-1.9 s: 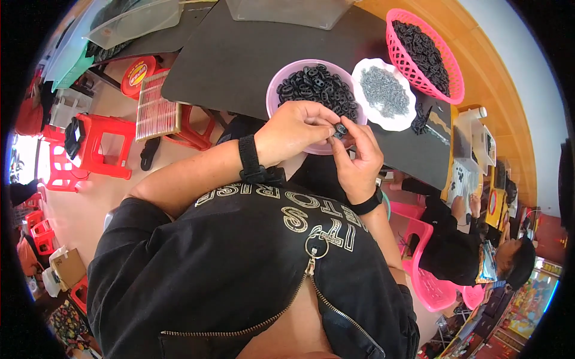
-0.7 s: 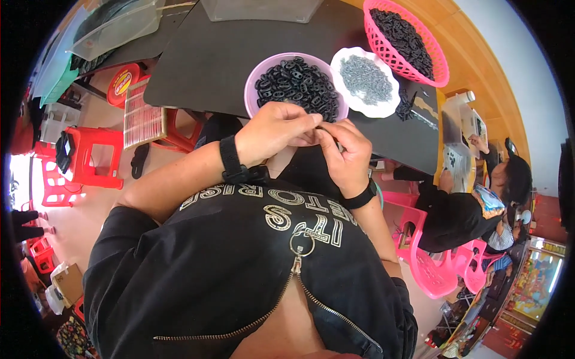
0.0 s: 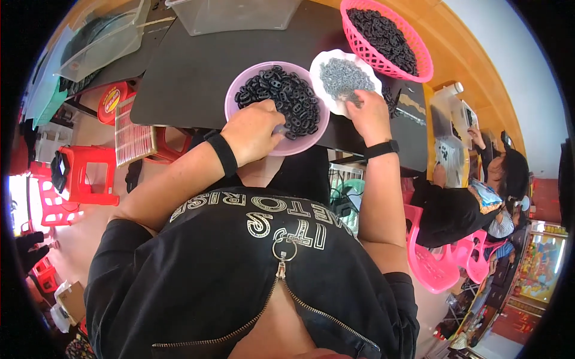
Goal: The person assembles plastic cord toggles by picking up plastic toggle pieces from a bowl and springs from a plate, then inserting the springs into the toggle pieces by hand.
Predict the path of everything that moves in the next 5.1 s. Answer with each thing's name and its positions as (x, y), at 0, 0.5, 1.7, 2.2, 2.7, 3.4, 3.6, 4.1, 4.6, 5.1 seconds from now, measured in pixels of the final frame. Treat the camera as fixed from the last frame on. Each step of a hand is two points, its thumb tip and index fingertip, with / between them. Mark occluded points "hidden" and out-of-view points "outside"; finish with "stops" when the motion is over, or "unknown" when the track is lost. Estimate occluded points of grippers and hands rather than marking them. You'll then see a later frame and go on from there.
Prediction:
small metal spring: hidden hidden hidden hidden hidden hidden hidden (312, 146) (300, 146) (306, 149)
left hand: (279, 133)/(280, 124) (277, 132)/(275, 131) (257, 94)/(254, 90) (260, 115)/(259, 108) (270, 115)/(268, 111) (282, 114)/(284, 114) (293, 134)/(299, 124) (302, 148)/(308, 143) (297, 149)/(301, 145) (300, 152)/(303, 148)
right hand: (351, 101)/(357, 92) (350, 95)/(352, 95) (383, 122)/(379, 121) (380, 122)/(378, 117) (369, 123)/(370, 117) (372, 123)/(370, 119) (350, 133)/(351, 127) (319, 148)/(316, 143) (306, 149)/(306, 148) (309, 150)/(308, 155)

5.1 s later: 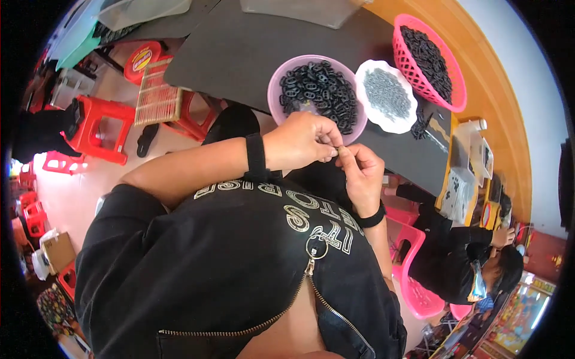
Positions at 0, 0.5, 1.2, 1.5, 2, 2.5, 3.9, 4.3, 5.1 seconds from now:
black toggle plunger: (335, 150) (326, 116) (335, 119) (343, 127) (345, 129) (346, 135) (343, 137) (342, 136) hidden
small metal spring: (338, 149) (330, 112) (338, 116) (346, 122) (349, 124) hidden hidden hidden hidden
black oval toggle housing: hidden hidden (365, 124) (360, 124) (357, 134) (353, 134) (349, 132) stops
left hand: (332, 150)/(336, 147) (323, 111)/(324, 112) (332, 119)/(334, 113) (341, 129)/(344, 122) (341, 129)/(345, 123) (343, 131)/(347, 127) (336, 141)/(336, 134) (337, 141)/(336, 132) (337, 131)/(342, 124)
right hand: (341, 150)/(339, 155) (346, 125)/(355, 119) (369, 124)/(368, 114) (366, 128)/(364, 116) (361, 135)/(363, 123) (353, 139)/(358, 131) (354, 134)/(355, 127) (352, 135)/(353, 129) (336, 141)/(348, 122)

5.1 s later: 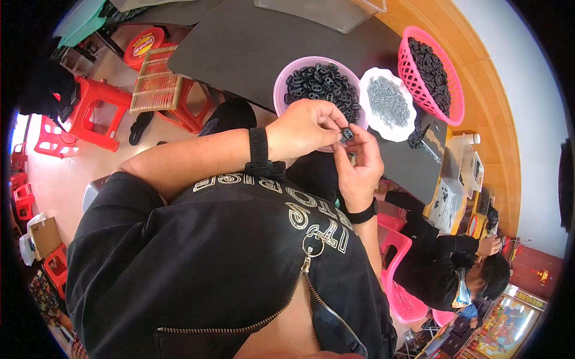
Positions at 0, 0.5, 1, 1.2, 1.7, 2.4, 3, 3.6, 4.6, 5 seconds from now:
left hand: (339, 134)/(344, 127) (347, 130)/(344, 137) (346, 134)/(343, 142) (345, 129)/(340, 139) (316, 128)/(314, 121) (310, 126)/(311, 126) (314, 94)/(318, 94) (315, 102)/(321, 99) (311, 99)/(317, 95) (310, 96)/(315, 93)
right hand: (336, 143)/(350, 126) (341, 142)/(353, 128) (346, 141)/(352, 133) (344, 140)/(349, 133) (401, 111)/(409, 106) (391, 114)/(395, 113) (399, 115)/(401, 112) (398, 115)/(398, 112) (408, 123)/(407, 123) (384, 137)/(387, 134)

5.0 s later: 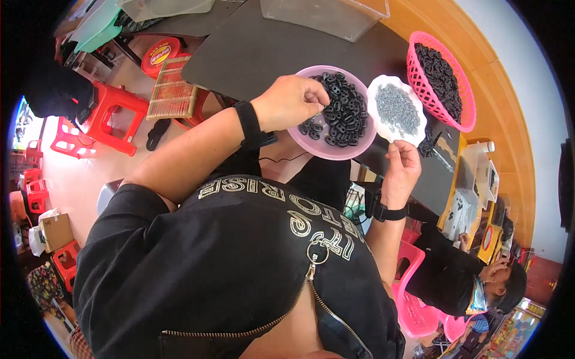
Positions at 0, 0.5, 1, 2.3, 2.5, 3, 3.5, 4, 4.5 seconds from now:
black toggle plunger: hidden hidden (351, 141) (341, 152) (339, 154) (336, 155) (330, 161) (329, 135) (329, 132)
small metal spring: hidden hidden (357, 149) (346, 152) (344, 154) (342, 157) (339, 147) (335, 138) (332, 129)
left hand: (317, 105)/(322, 102) (333, 114)/(336, 114) (346, 137)/(351, 136) (338, 155)/(340, 149) (336, 158)/(338, 149) (332, 159)/(334, 150) (326, 163)/(328, 152) (324, 142)/(326, 131) (323, 136)/(326, 128)
right hand: (393, 145)/(396, 142) (387, 151)/(388, 148) (360, 154)/(360, 150) (352, 154)/(349, 152) (349, 154)/(346, 154) (348, 156)/(347, 157) (339, 160)/(339, 164) (350, 137)/(353, 129) (345, 130)/(347, 123)

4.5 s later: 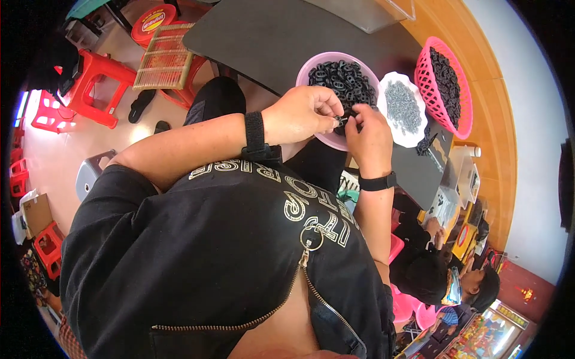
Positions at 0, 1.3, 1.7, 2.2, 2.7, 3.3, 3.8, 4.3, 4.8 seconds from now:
black toggle plunger: (341, 121) (352, 134) (350, 134) (354, 134) (352, 131) (353, 130) (352, 131) hidden hidden
small metal spring: (344, 118) (356, 131) (356, 131) (359, 132) hidden hidden hidden hidden hidden
left hand: (335, 124)/(338, 117) (346, 136)/(349, 131) (344, 136)/(347, 130) (345, 136)/(348, 130) (346, 136)/(347, 127) (347, 134)/(351, 125) (346, 137)/(351, 126) (348, 137)/(352, 125) (344, 136)/(351, 130)
right hand: (352, 120)/(356, 113) (372, 133)/(375, 128) (369, 131)/(371, 128) (369, 130)/(372, 128) (365, 130)/(368, 128) (364, 131)/(366, 128) (363, 134)/(365, 130) (360, 135)/(363, 130) (344, 143)/(360, 129)

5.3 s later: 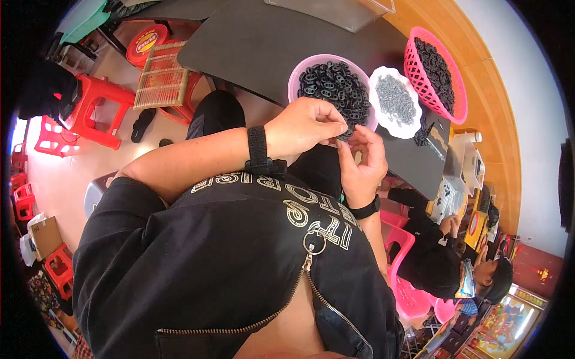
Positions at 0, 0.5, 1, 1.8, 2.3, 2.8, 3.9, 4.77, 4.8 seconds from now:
black oval toggle housing: (345, 135) (347, 138) (348, 139) (343, 144) (342, 144) (342, 149) hidden hidden hidden
left hand: (344, 126)/(344, 130) (345, 129)/(344, 134) (344, 131)/(342, 136) (342, 136)/(337, 142) (339, 136)/(336, 144) (340, 141)/(335, 149) (314, 104)/(316, 103) (329, 95)/(324, 91) (330, 93)/(325, 89)
right hand: (340, 141)/(354, 130) (346, 143)/(347, 145) (348, 142)/(349, 144) (336, 151)/(345, 131) (333, 151)/(345, 132) (335, 152)/(343, 140) (415, 110)/(416, 106) (396, 134)/(394, 132) (398, 137)/(396, 134)

